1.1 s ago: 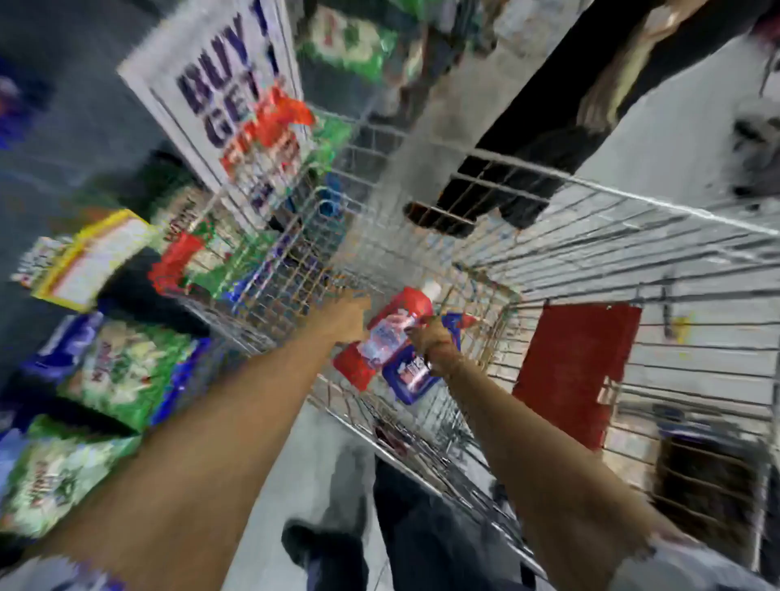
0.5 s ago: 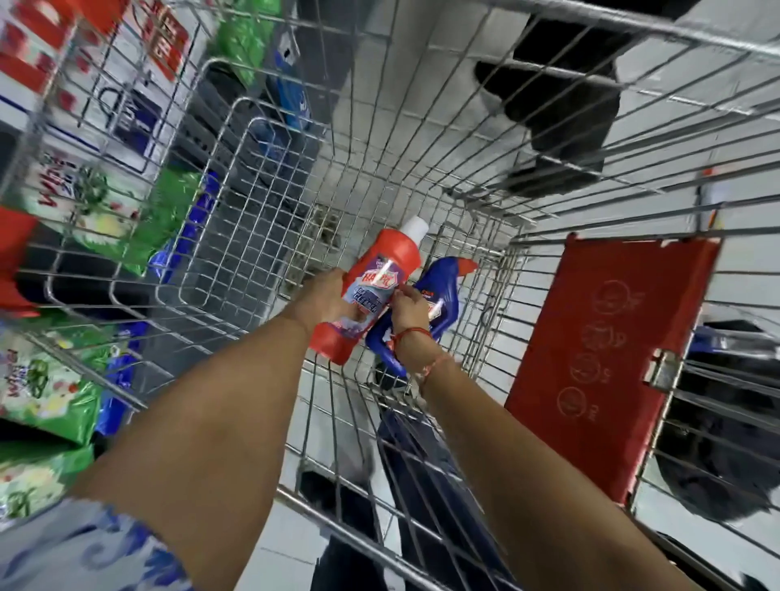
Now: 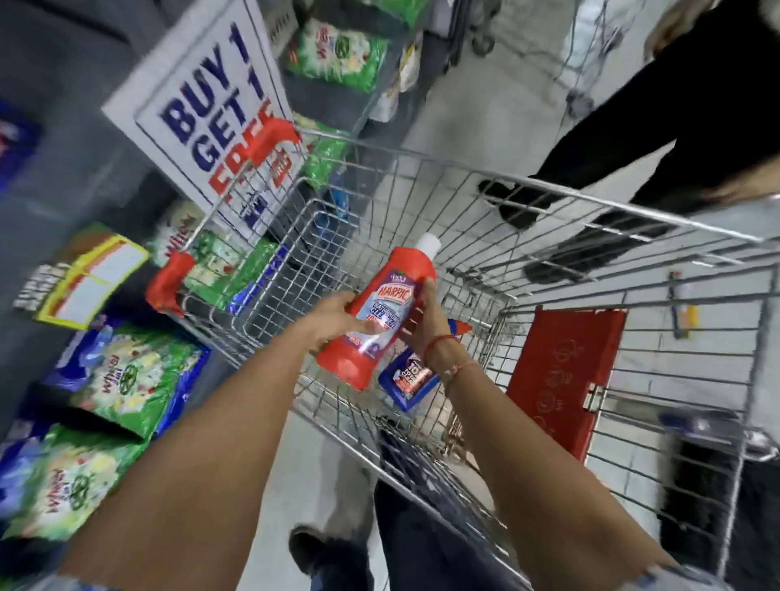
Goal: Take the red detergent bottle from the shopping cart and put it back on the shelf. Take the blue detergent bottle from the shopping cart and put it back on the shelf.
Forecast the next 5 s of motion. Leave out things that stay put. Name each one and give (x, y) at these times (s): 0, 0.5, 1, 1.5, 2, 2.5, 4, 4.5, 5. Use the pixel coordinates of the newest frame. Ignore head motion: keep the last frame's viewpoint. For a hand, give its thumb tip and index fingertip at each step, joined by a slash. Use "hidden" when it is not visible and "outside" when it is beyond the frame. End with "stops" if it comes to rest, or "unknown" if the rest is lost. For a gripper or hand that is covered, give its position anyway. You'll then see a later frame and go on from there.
red Harpic bottle with white cap: (381, 312) (21, 357) hidden hidden hidden hidden hidden hidden hidden
blue Harpic bottle with orange cap: (417, 369) (417, 369) (417, 369) (417, 369) (417, 369) (417, 369) (410, 332) (148, 253) outside
left hand: (380, 335)/(370, 312) (105, 405)/(54, 361) unknown
right hand: (423, 279)/(394, 298) (40, 262)/(17, 300) unknown

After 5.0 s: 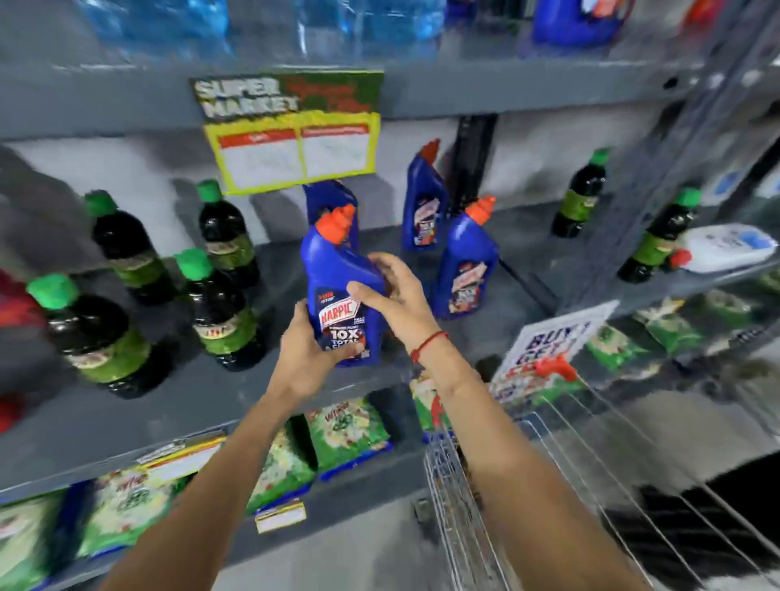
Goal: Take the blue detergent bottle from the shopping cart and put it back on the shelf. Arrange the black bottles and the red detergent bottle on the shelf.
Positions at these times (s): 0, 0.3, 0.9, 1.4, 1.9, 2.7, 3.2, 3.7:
blue Harpic bottle with orange cap: (341, 295) (337, 277) (352, 282) (354, 283) (355, 284) (366, 287) stops
black Sunny bottle with green cap: (222, 314) (222, 314) (222, 314) (222, 314) (222, 314) (222, 316) (225, 316) (190, 319)
left hand: (361, 350)/(329, 315) (366, 325)/(332, 298) (365, 342)/(340, 314) (366, 343)/(345, 316) (366, 344)/(345, 314) (157, 385)/(82, 360) (149, 388)/(102, 363) outside
right hand: (351, 291)/(364, 265) (351, 279)/(358, 248) (419, 300)/(434, 292) (425, 305)/(483, 280) (426, 307)/(485, 285) (200, 374)/(260, 322) (211, 370)/(260, 327) outside

